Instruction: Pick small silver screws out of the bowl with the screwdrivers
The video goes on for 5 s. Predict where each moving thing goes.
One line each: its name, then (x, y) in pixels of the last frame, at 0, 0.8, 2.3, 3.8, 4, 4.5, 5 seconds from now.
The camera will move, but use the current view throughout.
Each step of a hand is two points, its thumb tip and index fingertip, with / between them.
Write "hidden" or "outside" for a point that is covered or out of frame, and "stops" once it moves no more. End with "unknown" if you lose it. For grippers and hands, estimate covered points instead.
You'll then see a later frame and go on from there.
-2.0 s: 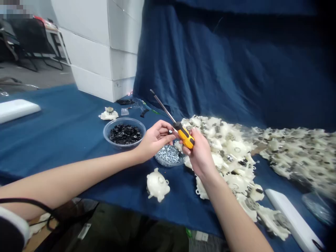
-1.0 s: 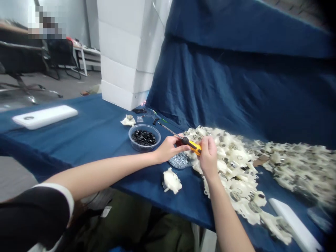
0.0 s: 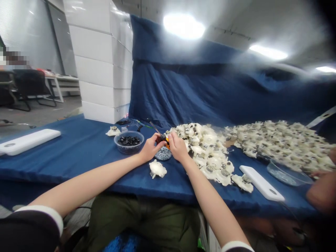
yellow and black screwdriver: (161, 138) (164, 138) (165, 138) (167, 141) stops
left hand: (166, 141)/(163, 140) (167, 143)/(164, 139) (167, 142)/(163, 138) (164, 135)/(164, 136) (164, 135)/(163, 136) (166, 141)/(165, 136) (165, 137)/(164, 135)

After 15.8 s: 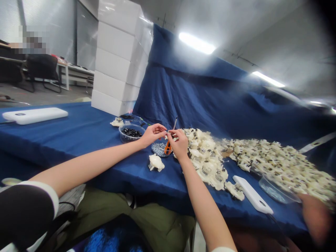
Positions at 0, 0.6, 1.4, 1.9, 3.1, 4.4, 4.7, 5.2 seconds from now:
yellow and black screwdriver: (171, 137) (182, 135) stops
left hand: (168, 133)/(166, 131) (168, 148)/(165, 149) (163, 154)/(169, 149) (164, 148)/(167, 149) (168, 146)/(167, 146) (171, 149)/(170, 150) (170, 149)/(170, 149) (170, 149)/(166, 150)
right hand: (169, 134)/(168, 132) (184, 129)/(183, 128) stops

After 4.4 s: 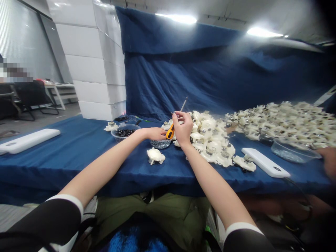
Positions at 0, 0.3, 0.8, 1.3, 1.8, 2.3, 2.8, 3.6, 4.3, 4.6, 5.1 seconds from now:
left hand: (169, 139)/(169, 140) (168, 140)/(168, 139) (168, 140)/(165, 142) (168, 140)/(168, 140) (168, 140)/(169, 139) (168, 140)/(168, 140) (168, 140)/(166, 141) (168, 141)/(164, 143) (167, 141)/(161, 143) stops

